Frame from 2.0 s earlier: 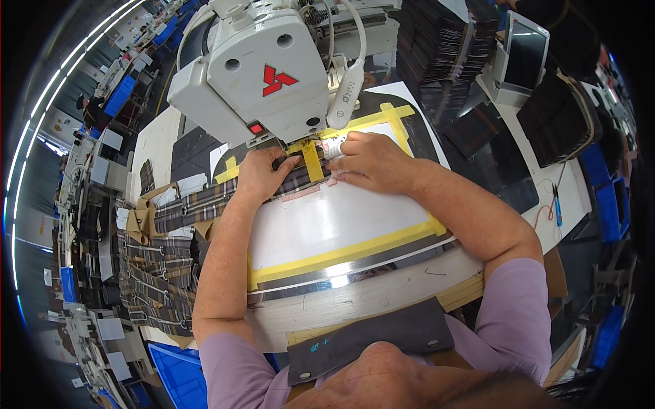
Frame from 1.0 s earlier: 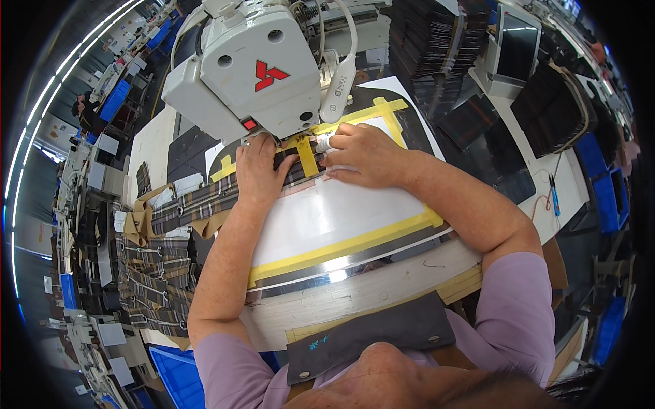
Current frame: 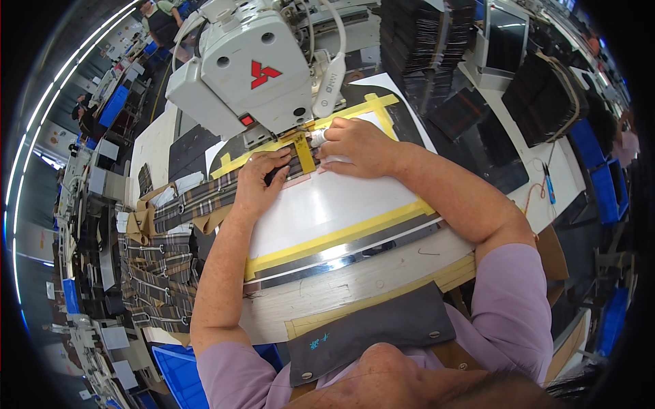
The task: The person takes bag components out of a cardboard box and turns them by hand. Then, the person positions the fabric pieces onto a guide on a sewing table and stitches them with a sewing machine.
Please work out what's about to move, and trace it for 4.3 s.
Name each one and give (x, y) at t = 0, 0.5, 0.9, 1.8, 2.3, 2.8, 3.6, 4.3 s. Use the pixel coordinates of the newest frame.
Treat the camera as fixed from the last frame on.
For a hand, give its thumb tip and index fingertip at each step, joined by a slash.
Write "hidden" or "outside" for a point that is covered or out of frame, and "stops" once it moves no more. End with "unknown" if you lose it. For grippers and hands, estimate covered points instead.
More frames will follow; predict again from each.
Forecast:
dark fabric panel with white backing: (457, 113) (457, 113) (458, 106) (441, 95) (453, 101) (348, 189) (331, 149) (329, 146)
left hand: (284, 173)/(285, 161) (286, 172)/(285, 159) (294, 172)/(290, 155) (297, 169)/(291, 151) (328, 179)/(322, 161) (330, 169)/(342, 180) (302, 177)/(296, 169) (322, 192)/(309, 159)
right hand: (329, 170)/(327, 159) (405, 123)/(410, 110) (440, 123)/(445, 114) (444, 120)/(450, 118) (449, 106)/(449, 99) (370, 209)/(339, 188) (347, 156)/(323, 152) (341, 157)/(322, 154)

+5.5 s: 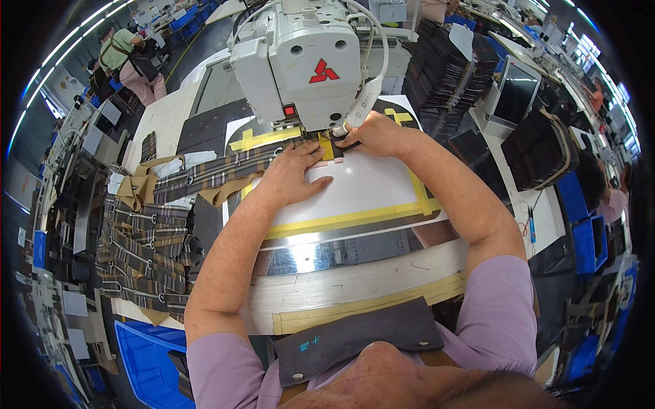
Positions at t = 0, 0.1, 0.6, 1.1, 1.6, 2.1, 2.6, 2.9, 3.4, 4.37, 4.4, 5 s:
plaid fabric strap with metal rings and tan flap: (225, 171) (227, 169) (220, 164) (216, 166) (223, 178) (206, 207) (220, 204) (224, 222) (218, 181) (226, 172) (226, 172) (209, 177)
dark fabric panel with white backing: (348, 143) (348, 140) (343, 131) (340, 131) (346, 154) (183, 121) (128, 196) (136, 221) (141, 209) (142, 203) stops
left hand: (327, 180)/(318, 151) (326, 176)/(318, 147) (324, 161)/(315, 138) (278, 139)/(269, 129) (285, 180)/(269, 156) (165, 194)/(159, 138) (163, 193)/(141, 200) (298, 195)/(293, 185) (299, 157)/(284, 159) (297, 153)/(282, 155) (297, 153)/(282, 155) (269, 177)/(245, 158)
right hand: (349, 152)/(339, 145) (348, 149)/(338, 141) (342, 139)/(336, 128) (349, 136)/(341, 129) (356, 157)/(348, 153) (356, 246)/(341, 189) (308, 217)/(307, 217) (313, 214)/(308, 220) (346, 183)/(339, 171) stops

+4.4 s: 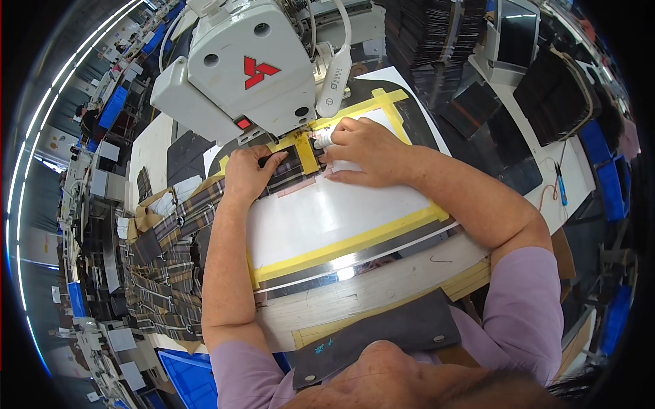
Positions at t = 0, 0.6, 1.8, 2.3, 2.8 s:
plaid fabric strap with metal rings and tan flap: (212, 199) (198, 208) (227, 207) (246, 193) (251, 186)
dark fabric panel with white backing: (146, 247) (146, 247) (348, 135) (385, 144) (345, 141)
left hand: (283, 155)/(268, 160) (260, 188)/(232, 173) (227, 212)/(207, 204) (305, 209)/(315, 195) (322, 199)/(330, 187)
right hand: (334, 180)/(333, 162) (337, 177)/(334, 161) (339, 164)/(317, 148) (390, 124)/(384, 89) (348, 164)/(328, 146)

